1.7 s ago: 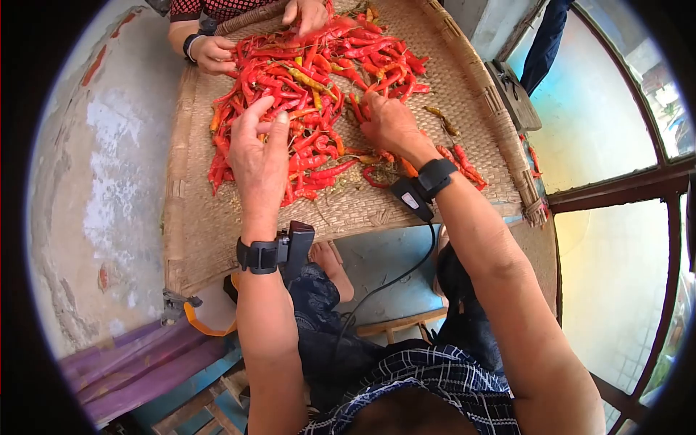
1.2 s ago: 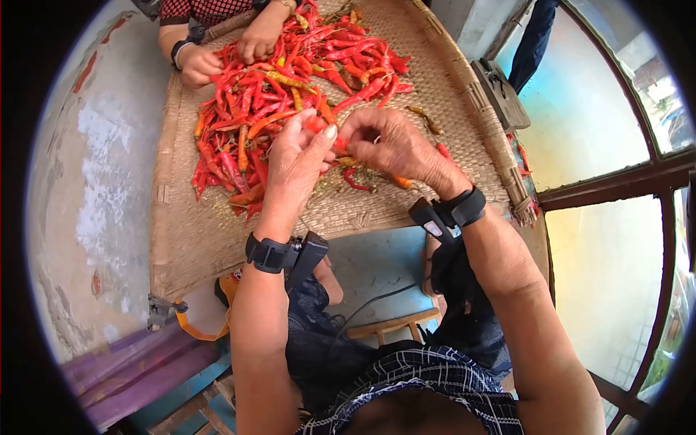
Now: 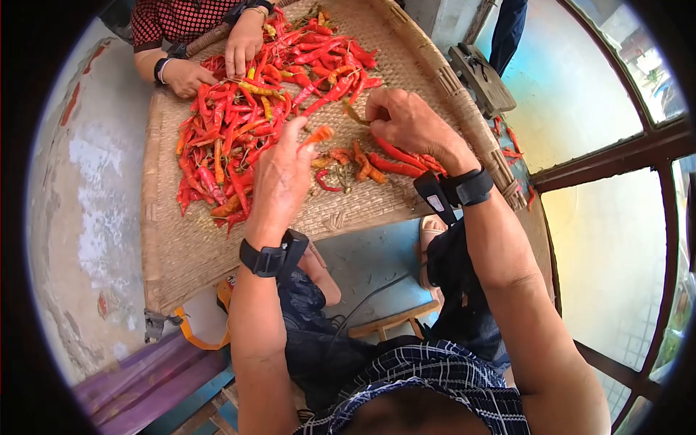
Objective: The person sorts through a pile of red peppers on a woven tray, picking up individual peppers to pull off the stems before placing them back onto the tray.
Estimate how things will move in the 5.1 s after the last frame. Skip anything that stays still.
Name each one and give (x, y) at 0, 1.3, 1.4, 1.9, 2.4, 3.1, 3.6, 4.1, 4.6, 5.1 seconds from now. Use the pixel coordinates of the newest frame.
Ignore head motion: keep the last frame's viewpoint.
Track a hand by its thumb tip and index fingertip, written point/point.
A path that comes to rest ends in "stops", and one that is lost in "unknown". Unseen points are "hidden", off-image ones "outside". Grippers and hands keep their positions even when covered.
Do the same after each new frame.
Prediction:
red chili pepper: (398, 153) (371, 142) (365, 136) (340, 115) hidden hidden hidden hidden hidden hidden
red chili pepper: (395, 167) (395, 167) (395, 167) (395, 167) (365, 125) hidden hidden hidden hidden hidden
orange chili pepper: (367, 164) (367, 164) (367, 164) (367, 164) (367, 164) (356, 153) (318, 108) (268, 141) hidden hidden
red chili pepper: hidden hidden hidden hidden hidden hidden hidden (308, 126) (332, 125) hidden
left hand: (306, 145)/(305, 119) (222, 126)/(195, 112) (262, 121)/(240, 99) (330, 99)/(332, 103) (251, 109)/(234, 85) (235, 122)/(222, 107) (321, 139)/(312, 136) (272, 134)/(260, 115) (333, 132)/(339, 127) (238, 121)/(225, 102)
right hand: (372, 129)/(371, 121) (380, 156)/(393, 147) (381, 149)/(391, 141) (366, 136)/(372, 129) (378, 135)/(384, 130) (369, 162)/(377, 152) (345, 113)/(346, 121) (400, 142)/(405, 136) (352, 144)/(355, 137) (412, 139)/(410, 130)

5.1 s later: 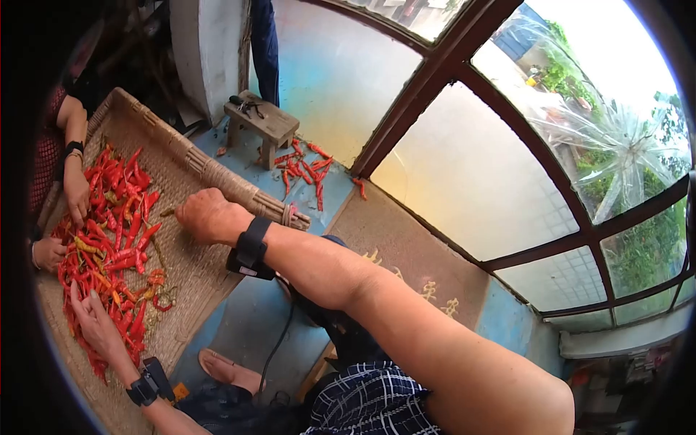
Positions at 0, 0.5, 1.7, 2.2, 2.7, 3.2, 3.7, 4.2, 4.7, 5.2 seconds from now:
yellow chili pepper: hidden hidden (114, 280) (117, 276) (127, 242) (80, 301) (76, 315) (76, 315) hidden hidden
red chili pepper: hidden hidden hidden hidden hidden hidden (141, 249) (129, 240) (94, 276) hidden
left hand: (86, 292)/(72, 280) (135, 252)/(128, 227) (95, 283)/(91, 280) (98, 278)/(95, 275) (121, 250)/(124, 239) (60, 307)/(66, 304) (91, 290)/(88, 280) (117, 271)/(113, 261) (76, 291)/(74, 283) (85, 297)/(77, 289)
right hand: (196, 229)/(193, 222) (147, 237)/(144, 233) (116, 245)/(113, 237) (123, 285)/(116, 266) (128, 246)/(135, 242) (147, 251)/(150, 245) (156, 260)/(161, 250) (135, 248)/(137, 237) (162, 247)/(159, 238) (149, 265)/(150, 257)

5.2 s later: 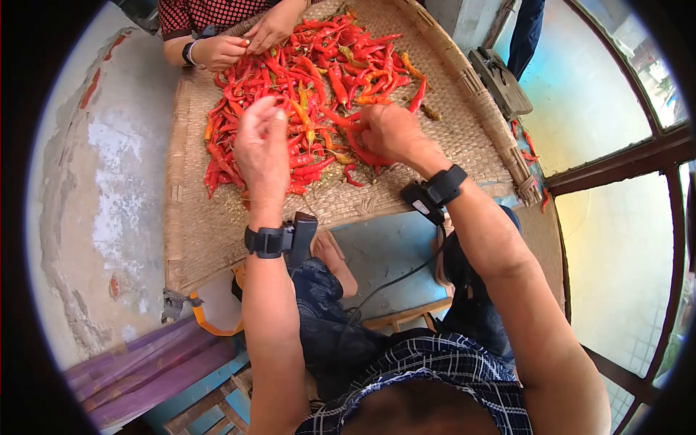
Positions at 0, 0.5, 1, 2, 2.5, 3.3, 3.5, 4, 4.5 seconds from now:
long red chili pepper: (343, 121) (316, 107) hidden hidden hidden hidden hidden hidden hidden
curved red chili pepper: (364, 154) (364, 154) (357, 113) hidden hidden hidden hidden hidden hidden
long red chili pepper: hidden hidden hidden hidden (369, 92) (256, 110) (266, 112) (266, 112) hidden
orange-red chili pepper: hidden hidden hidden (354, 124) (385, 101) (382, 103) (366, 112) (251, 98) hidden
left hand: (280, 111)/(271, 99) (320, 101)/(327, 110) (246, 113)/(227, 103) (262, 120)/(240, 105) (369, 132)/(362, 125) (257, 120)/(237, 109) (343, 134)/(333, 119) (252, 123)/(242, 112) (286, 124)/(275, 108)
right hand: (366, 131)/(370, 127) (364, 134)/(365, 128) (372, 141)/(377, 134) (383, 124)/(372, 111) (375, 113)/(385, 119) (386, 84)/(380, 99) (363, 99)/(355, 108) (386, 81)/(388, 84) (342, 102)/(339, 77)

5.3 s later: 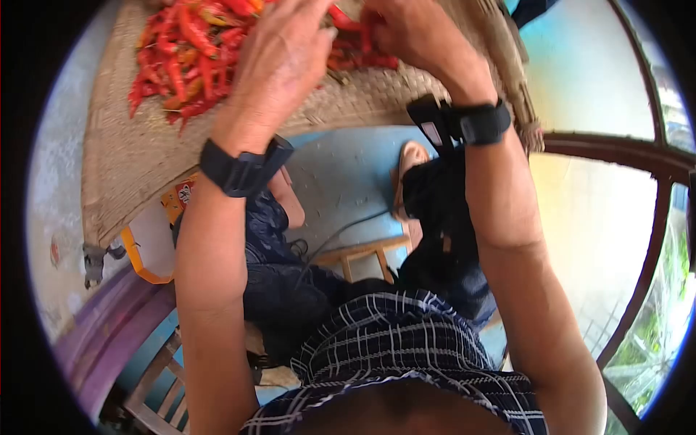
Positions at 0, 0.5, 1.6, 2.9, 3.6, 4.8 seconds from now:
red chili pepper: hidden hidden hidden (354, 11) outside outside
left hand: (332, 36)/(338, 8) (337, 24)/outside outside (304, 29)/(303, 26) outside (163, 2)/outside
right hand: (383, 34)/(374, 30) (359, 16)/outside outside (383, 11)/(378, 6) outside outside

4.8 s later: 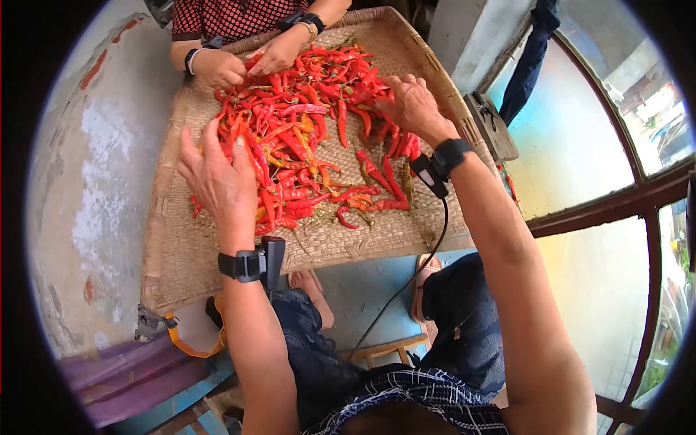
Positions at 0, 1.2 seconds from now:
left hand: (236, 139)/(214, 119) (323, 163)/(317, 135)
right hand: (380, 107)/(386, 83) (382, 181)/(369, 168)

